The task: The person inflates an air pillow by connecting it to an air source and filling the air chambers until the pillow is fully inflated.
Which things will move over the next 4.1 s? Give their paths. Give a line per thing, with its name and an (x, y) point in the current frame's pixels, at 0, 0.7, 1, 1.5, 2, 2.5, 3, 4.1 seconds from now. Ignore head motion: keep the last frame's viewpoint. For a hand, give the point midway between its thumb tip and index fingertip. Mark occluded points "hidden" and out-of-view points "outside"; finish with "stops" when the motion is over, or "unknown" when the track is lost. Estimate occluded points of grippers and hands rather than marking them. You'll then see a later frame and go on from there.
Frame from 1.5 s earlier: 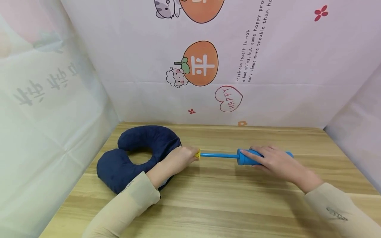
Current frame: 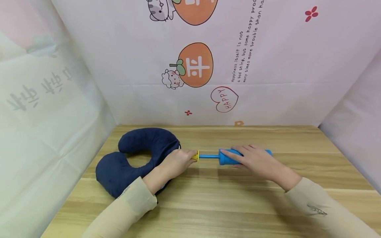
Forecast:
blue hand pump with yellow nozzle: (230, 157) (245, 158) (233, 157) (212, 159) (221, 156) (243, 155) (240, 155) (212, 153)
right hand: (232, 159) (249, 159) (235, 159) (211, 161) (220, 157) (248, 157) (242, 156) (212, 157)

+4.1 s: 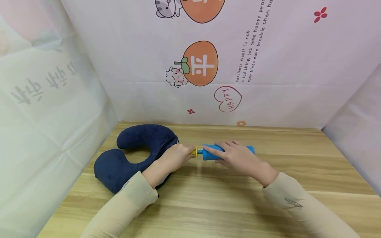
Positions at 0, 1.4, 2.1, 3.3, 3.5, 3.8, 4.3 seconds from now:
blue hand pump with yellow nozzle: (215, 153) (231, 154) (210, 154) (248, 155) (245, 156) (235, 157) (216, 155)
right hand: (214, 156) (230, 157) (207, 157) (252, 159) (247, 159) (236, 159) (213, 158)

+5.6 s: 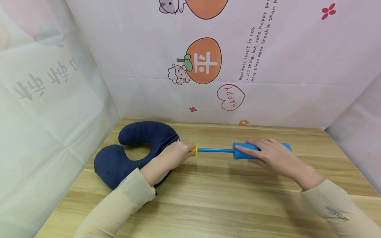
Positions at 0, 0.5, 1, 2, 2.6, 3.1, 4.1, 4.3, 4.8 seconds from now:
blue hand pump with yellow nozzle: (243, 151) (243, 151) (223, 151) (234, 148) (252, 150) (239, 151) (212, 149) stops
right hand: (246, 154) (244, 154) (220, 155) (236, 152) (256, 153) (240, 155) (209, 153) stops

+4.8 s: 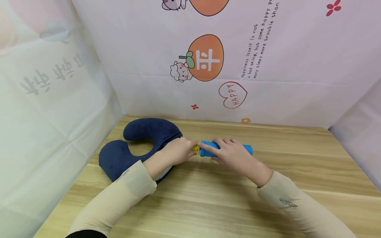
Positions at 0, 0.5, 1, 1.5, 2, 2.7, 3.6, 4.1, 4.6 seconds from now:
blue hand pump with yellow nozzle: (213, 149) (213, 153) (215, 152) (221, 150) stops
left hand: (202, 150) (191, 149) (181, 148) (183, 147) (180, 145) (179, 146) (179, 145) (177, 142) (177, 141)

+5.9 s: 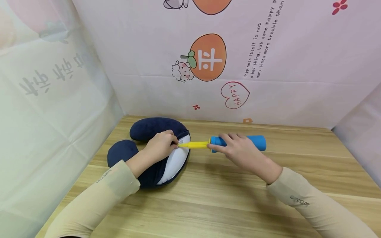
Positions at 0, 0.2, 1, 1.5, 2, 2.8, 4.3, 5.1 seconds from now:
blue hand pump with yellow nozzle: (223, 143) (222, 140) (229, 140) (234, 141) (245, 140) (278, 142) (296, 157) (297, 157)
right hand: (219, 149) (220, 147) (226, 144) (233, 144) (243, 136) (273, 131) (292, 144) (296, 142)

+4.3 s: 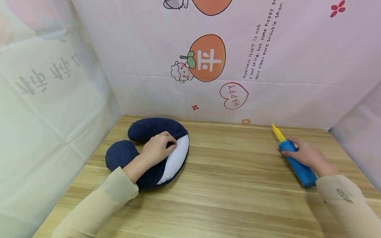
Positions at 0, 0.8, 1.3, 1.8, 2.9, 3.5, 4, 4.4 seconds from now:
navy U-shaped inflatable neck pillow: (157, 149) (157, 149) (157, 149) (157, 149) (160, 149) (165, 149) stops
left hand: (180, 146) (181, 146) (181, 146) (181, 145) (183, 145) (188, 145) stops
right hand: (290, 144) (294, 143) (296, 136) (284, 128) (216, 131) (193, 140) stops

